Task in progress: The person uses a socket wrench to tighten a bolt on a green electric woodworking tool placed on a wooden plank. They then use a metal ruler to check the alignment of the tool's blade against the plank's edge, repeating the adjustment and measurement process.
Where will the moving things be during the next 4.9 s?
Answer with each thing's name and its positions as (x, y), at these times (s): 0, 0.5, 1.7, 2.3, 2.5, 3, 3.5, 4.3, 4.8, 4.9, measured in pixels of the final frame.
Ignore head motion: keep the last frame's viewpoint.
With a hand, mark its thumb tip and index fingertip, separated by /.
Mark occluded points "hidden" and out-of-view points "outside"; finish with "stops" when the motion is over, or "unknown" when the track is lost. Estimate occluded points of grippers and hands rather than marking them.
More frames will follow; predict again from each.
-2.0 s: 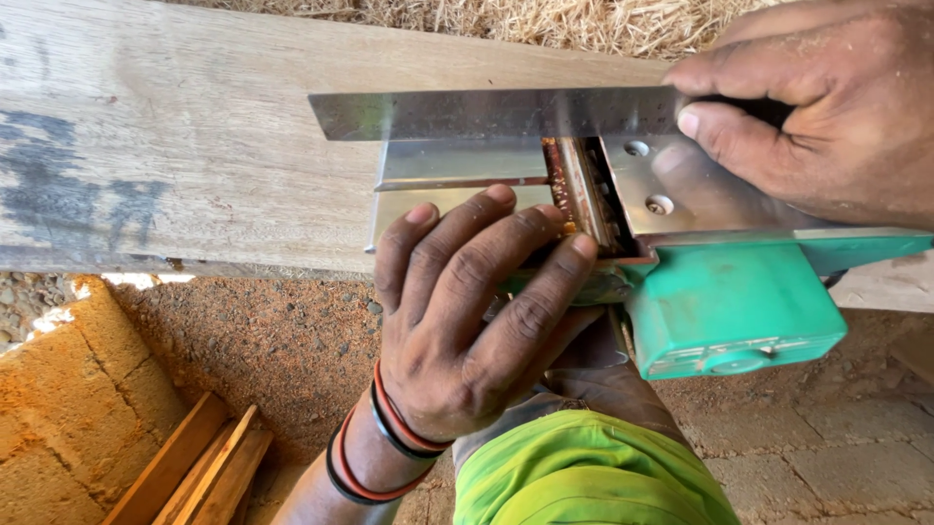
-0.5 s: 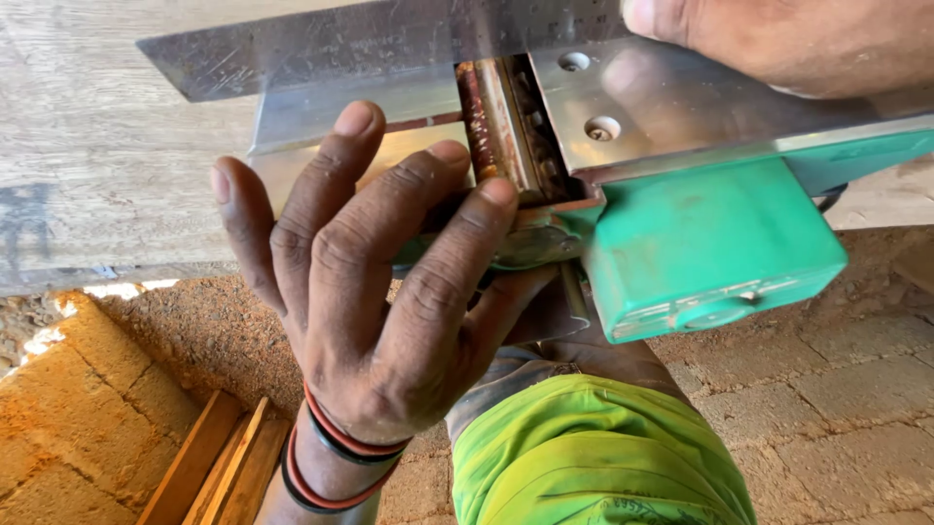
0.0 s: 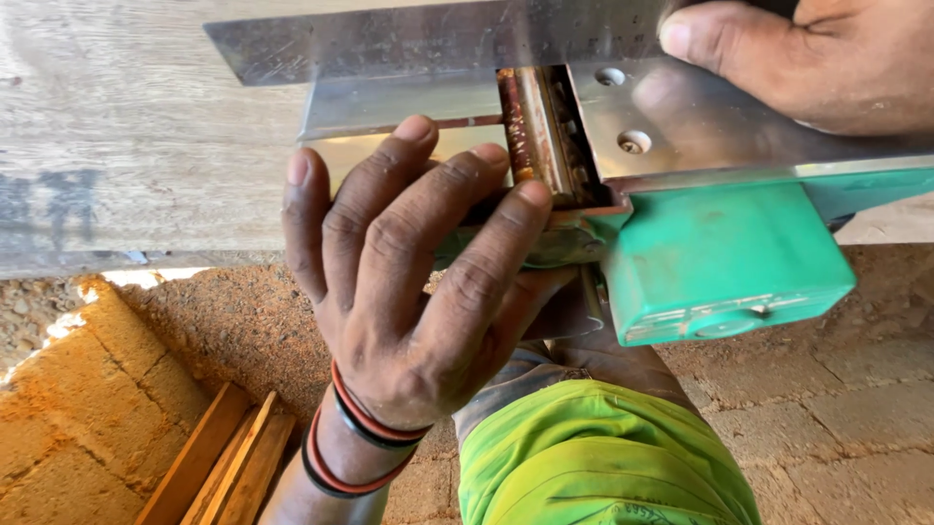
metal ruler (try square) with black handle: hidden (549, 35) (575, 114) (572, 133) (570, 133) (560, 134) stops
green electric planer: (649, 182) (658, 191) (647, 219) (642, 217) (646, 215) (643, 214) stops
left hand: (554, 248)/(529, 185) (565, 264)/(535, 187) (559, 285)/(539, 207) (564, 272)/(545, 200) (564, 273)/(542, 198) (570, 275)/(542, 201) (568, 275)/(542, 203) (564, 270)/(536, 203) (553, 274)/(539, 203) (562, 270)/(539, 203)

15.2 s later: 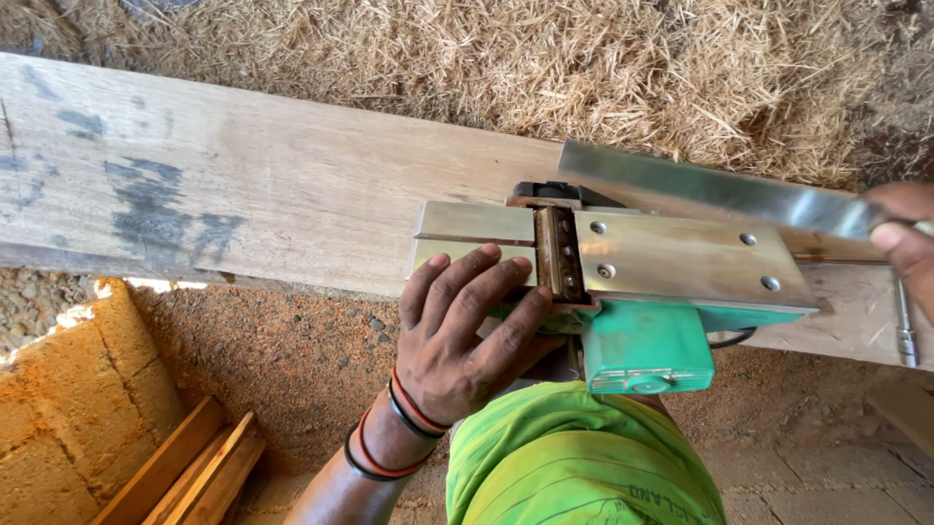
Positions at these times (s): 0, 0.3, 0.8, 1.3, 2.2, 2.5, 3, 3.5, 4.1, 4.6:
metal ruler (try square) with black handle: (752, 195) (744, 226) (752, 199) (746, 221) (556, 174) (545, 180) stops
green electric planer: (622, 292) (620, 293) (623, 294) (621, 294) (607, 289) (600, 285) stops
left hand: (553, 337)/(542, 291) (551, 337)/(539, 291) (552, 337)/(543, 292) (553, 337)/(542, 292) (545, 328)/(537, 276) (545, 321)/(537, 272) stops
right hand: (859, 236)/(827, 233) (861, 240)/(834, 226) (850, 240)/(822, 233) (855, 239)/(827, 234) (648, 198)/(642, 169) (644, 197)/(638, 170) (647, 187)/(638, 169) stops

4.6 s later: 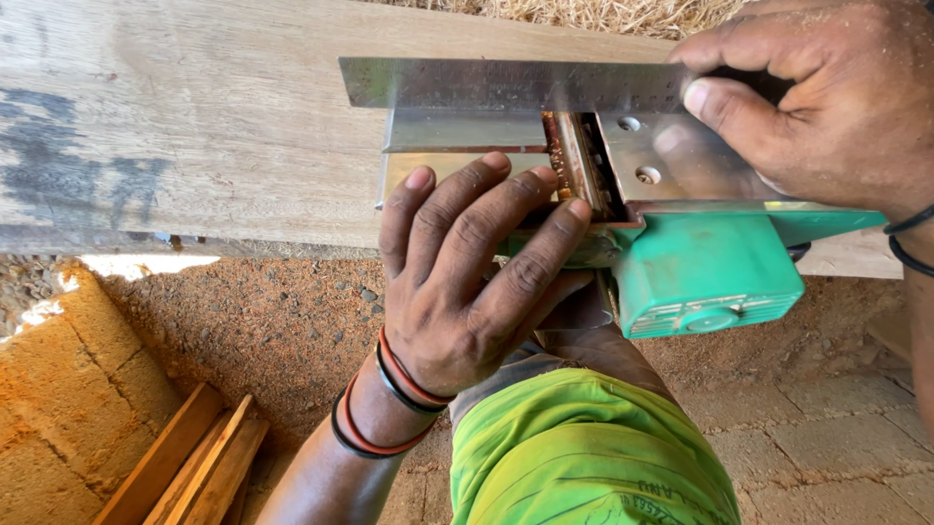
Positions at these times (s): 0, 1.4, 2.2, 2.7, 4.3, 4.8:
metal ruler (try square) with black handle: (562, 86) (557, 66) (557, 79) outside outside outside
green electric planer: (658, 210) (672, 211) (667, 211) (721, 213) (678, 222) (658, 195)
left hand: (573, 270)/(577, 200) (598, 268)/(582, 193) (594, 270)/(583, 194) (605, 288)/(609, 206) (584, 299)/(600, 211) (562, 265)/(584, 192)
right hand: (701, 87)/(686, 60) (707, 84)/(726, 136) (696, 90)/(692, 78) outside outside (752, 74)/(757, 105)

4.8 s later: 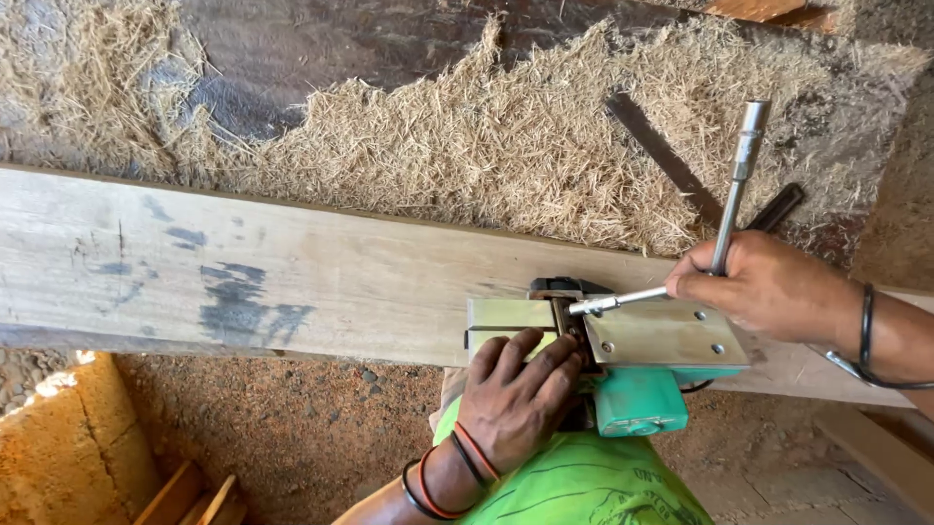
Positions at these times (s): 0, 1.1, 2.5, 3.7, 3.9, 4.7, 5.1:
Y-shaped metal socket wrench: (712, 277) (689, 255) (683, 258) (713, 307) (713, 305) (700, 307) (704, 305)
right hand: (667, 288)/(674, 299) (637, 290)/(661, 278) (646, 288)/(660, 269) (671, 330)/(697, 339) (668, 326)/(697, 337) (652, 323)/(713, 316) (667, 316)/(709, 314)

